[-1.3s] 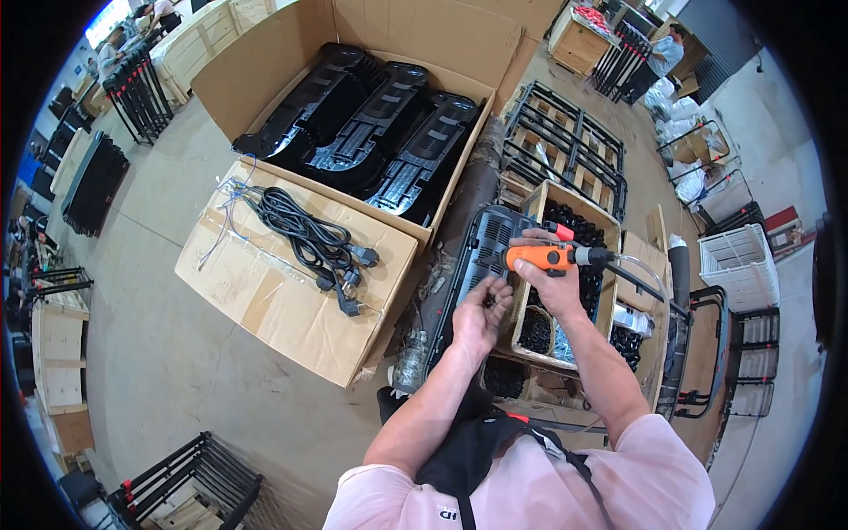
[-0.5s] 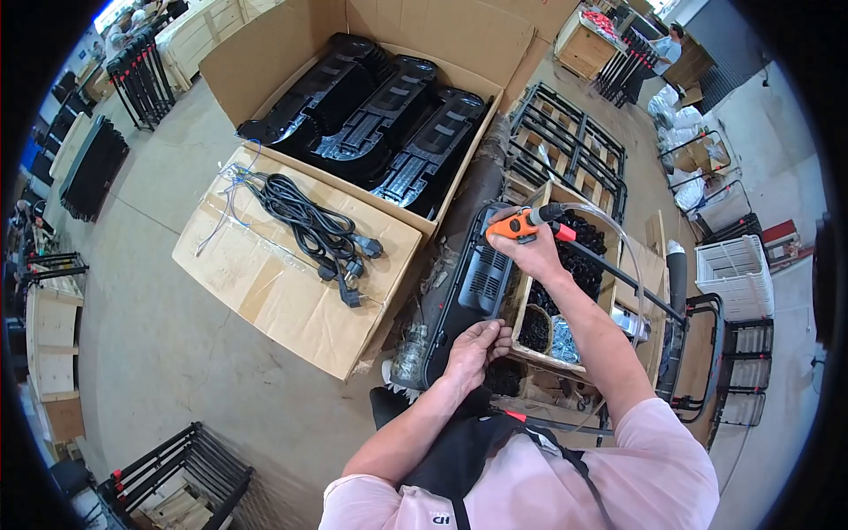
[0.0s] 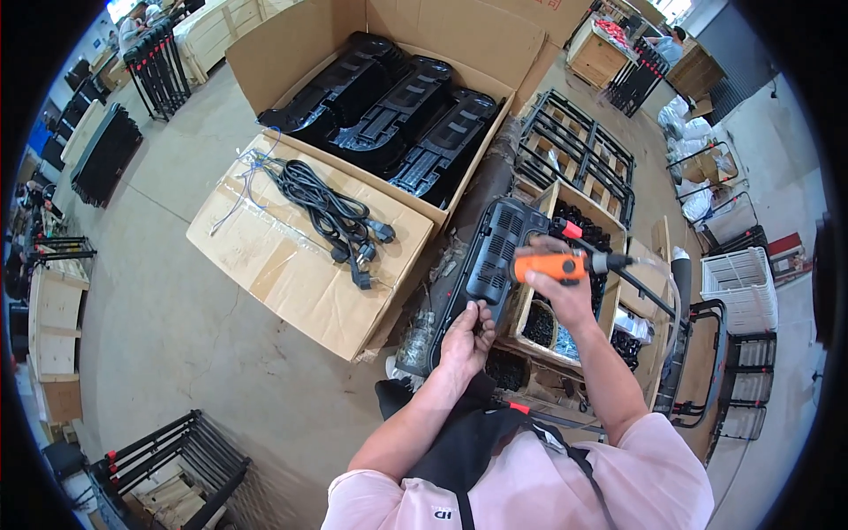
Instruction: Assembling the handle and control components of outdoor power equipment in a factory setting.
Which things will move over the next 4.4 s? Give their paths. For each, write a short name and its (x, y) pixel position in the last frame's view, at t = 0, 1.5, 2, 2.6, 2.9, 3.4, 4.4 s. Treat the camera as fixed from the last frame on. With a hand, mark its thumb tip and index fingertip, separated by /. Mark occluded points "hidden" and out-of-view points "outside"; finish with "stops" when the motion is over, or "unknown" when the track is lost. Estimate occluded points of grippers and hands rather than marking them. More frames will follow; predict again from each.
orange pneumatic screwdriver: (556, 266) (512, 318) (493, 316) (527, 341) (526, 342) (549, 349) (593, 363)
left hand: (472, 304)/(485, 306) (474, 340)/(489, 338) (471, 345)/(479, 341) (448, 333)/(463, 331) (449, 334)/(466, 331) (451, 334)/(463, 326) (475, 340)/(490, 339)
right hand: (530, 275)/(535, 243) (493, 325)/(498, 291) (477, 324)/(476, 302) (506, 348)/(511, 309) (507, 350)/(513, 312) unknown

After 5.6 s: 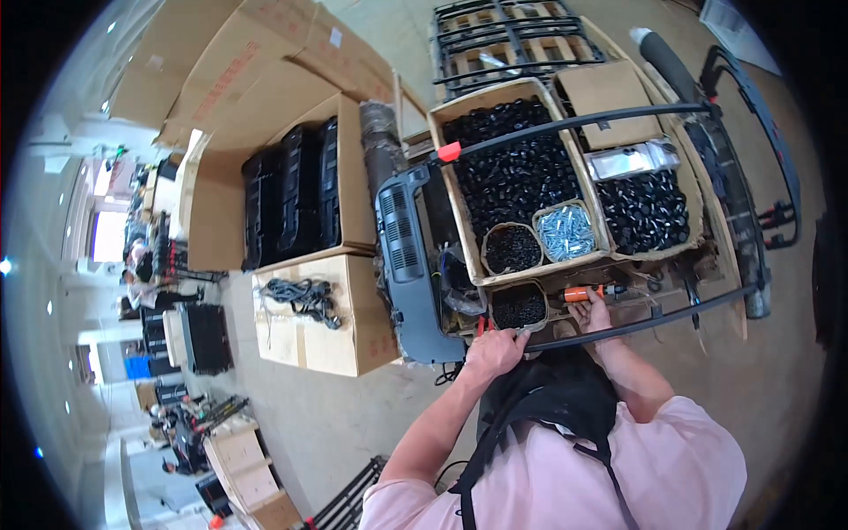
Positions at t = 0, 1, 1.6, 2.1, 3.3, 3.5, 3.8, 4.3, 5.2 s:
black handle frame with vented console cover: (411, 269) (428, 255) (381, 315) (229, 405) (319, 368) stops
left hand: (526, 334)/(511, 343) (545, 351)/(533, 347) (499, 369)/(514, 363) (344, 433)/(347, 424) (311, 369)/(309, 368) (379, 397)/(382, 396) (428, 426)/(430, 425) (445, 386)/(444, 383) (524, 331)/(521, 335)
right hand: (589, 290)/(582, 292) (522, 122)/(535, 116) (477, 132)/(498, 115) (308, 434)/(311, 400) (429, 382)/(431, 368) (458, 386)/(467, 374) (512, 402)/(522, 393) (543, 383)/(547, 374) (741, 351)/(739, 353)

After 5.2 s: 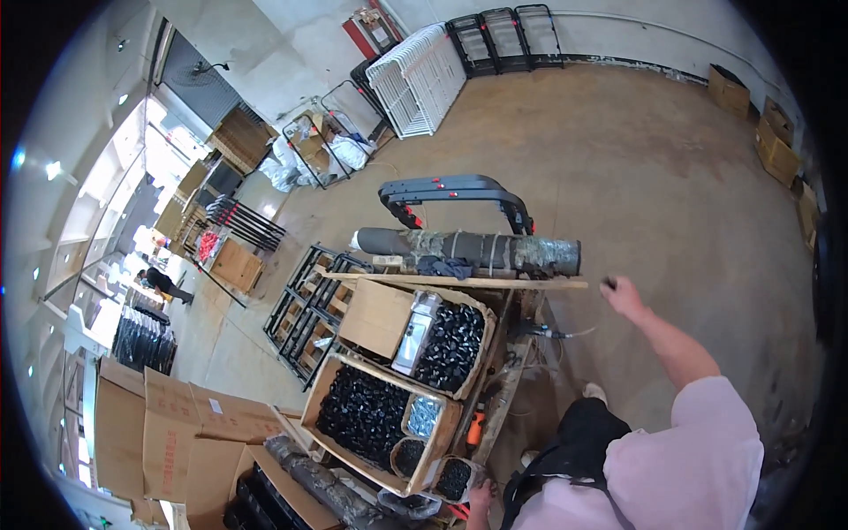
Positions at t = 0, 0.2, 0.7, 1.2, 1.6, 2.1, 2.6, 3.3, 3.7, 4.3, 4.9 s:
bare black handle frame with red clips: hidden hidden (440, 170) (513, 131) (562, 128) (580, 183) (505, 202) outside outside (332, 511) (379, 483)
left hand: (491, 481)/(493, 484) (493, 472)/(498, 474) (538, 487)/(541, 491) (513, 385)/(512, 389) (580, 209)/(588, 217) (609, 240)/(607, 250) (548, 309)/(541, 312) outside outside outside (418, 443)/(416, 438)
right hand: (602, 286)/(606, 287) (535, 206)/(537, 203) (456, 185)/(464, 192) (529, 164)/(536, 179) (622, 224)/(619, 235) (616, 293)/(600, 306) (596, 253)/(590, 268) (542, 250)/(538, 258) (523, 295)/(523, 299) (539, 340)/(537, 342) (523, 343)/(524, 337)

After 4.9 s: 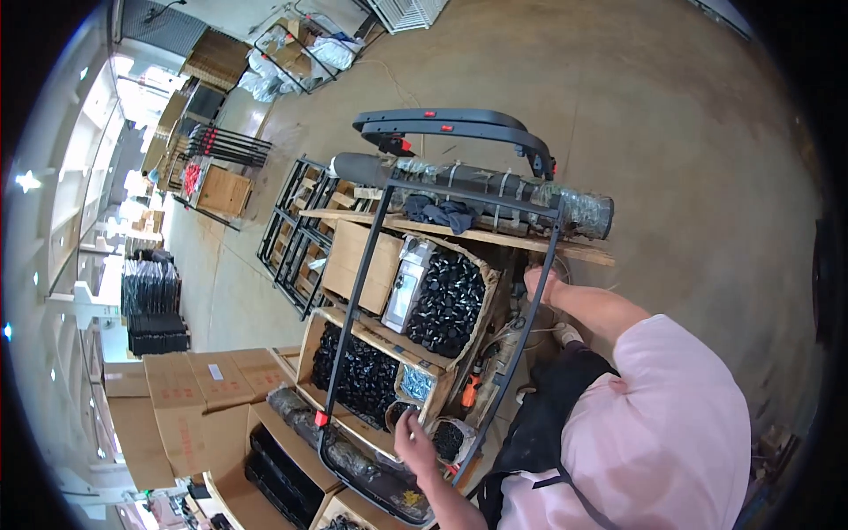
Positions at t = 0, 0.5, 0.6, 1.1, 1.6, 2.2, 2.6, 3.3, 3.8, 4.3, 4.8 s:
black pneumatic drill: (533, 281) (602, 271) (602, 243) (576, 200) (570, 203) (575, 199) (562, 193) (354, 157) (355, 163) stops
left hand: (411, 421)/(409, 413) (530, 258)/(534, 250) (549, 218)/(556, 211) (561, 175)/(571, 178) (557, 182)/(566, 184) (568, 174)/(576, 182) (543, 163)/(555, 169) (336, 145)/(350, 145) (341, 151)/(352, 150) (345, 155)/(354, 155) (340, 160)/(342, 167)
right hand: (533, 293)/(535, 283) (610, 292)/(620, 286) (610, 265)/(620, 259) (585, 222)/(601, 219) (583, 223)/(596, 224) (589, 226)/(593, 221) (568, 217)/(576, 210) (369, 165)/(375, 163) (372, 168)/(381, 167) (374, 173)/(385, 174) (369, 179)/(376, 179)

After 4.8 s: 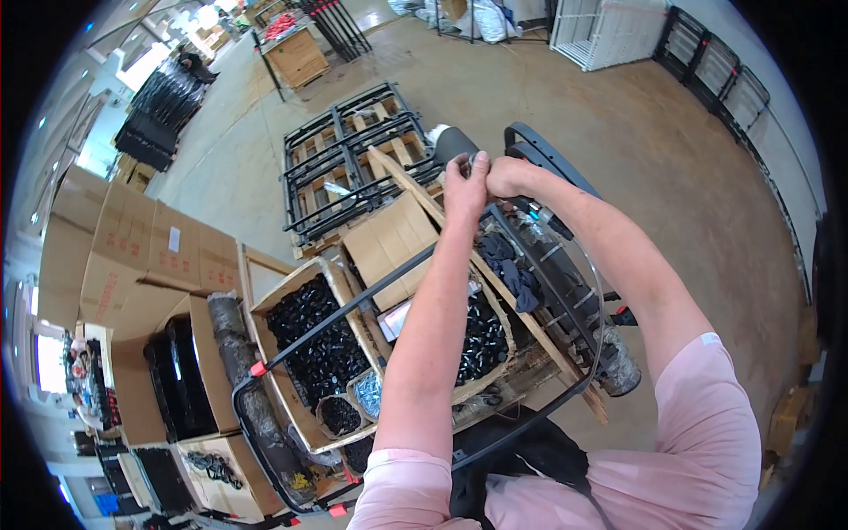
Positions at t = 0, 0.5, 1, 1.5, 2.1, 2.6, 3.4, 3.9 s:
black pneumatic drill: (482, 172) (416, 288) (310, 415) (301, 410) stops
left hand: (477, 156)/(466, 158) (376, 315)/(405, 316) (304, 400)/(312, 403) (289, 396)/(300, 400) (290, 393)/(302, 397) (291, 389)/(297, 395) (291, 387)/(292, 393) (294, 393)/(291, 398)
right hand: (485, 195)/(490, 200) (425, 317)/(427, 288) (333, 434)/(314, 411) (318, 427)/(302, 402) (316, 425)/(304, 401) (312, 424)/(300, 392) (312, 422)/(302, 405) (315, 425)/(305, 409)

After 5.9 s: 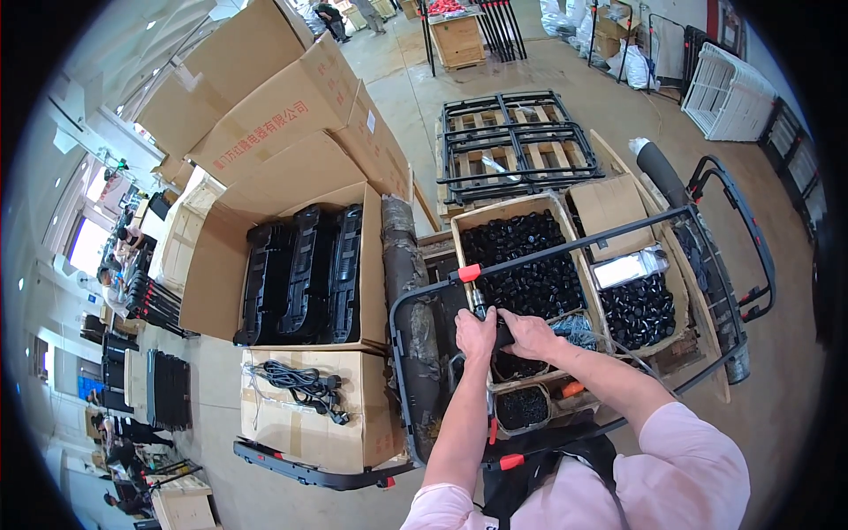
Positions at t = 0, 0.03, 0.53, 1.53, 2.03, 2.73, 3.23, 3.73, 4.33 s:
black pneumatic drill: (490, 323) (490, 323) (487, 322) (488, 334) (522, 429) (511, 495) (507, 493) (504, 487) (501, 484)
left hand: (493, 308)/(471, 318) (493, 308)/(471, 318) (493, 307)/(471, 316) (494, 319)/(471, 327) (523, 420)/(513, 423) (512, 486)/(509, 492) (509, 485)/(504, 492) (507, 477)/(501, 482) (505, 474)/(499, 476)
right hand: (507, 351)/(503, 311) (507, 351)/(503, 311) (505, 349)/(500, 324) (506, 362)/(501, 337) (546, 459)/(540, 434) (529, 516)/(524, 491) (521, 516)/(521, 491) (521, 512)/(521, 486) (518, 507)/(516, 489)

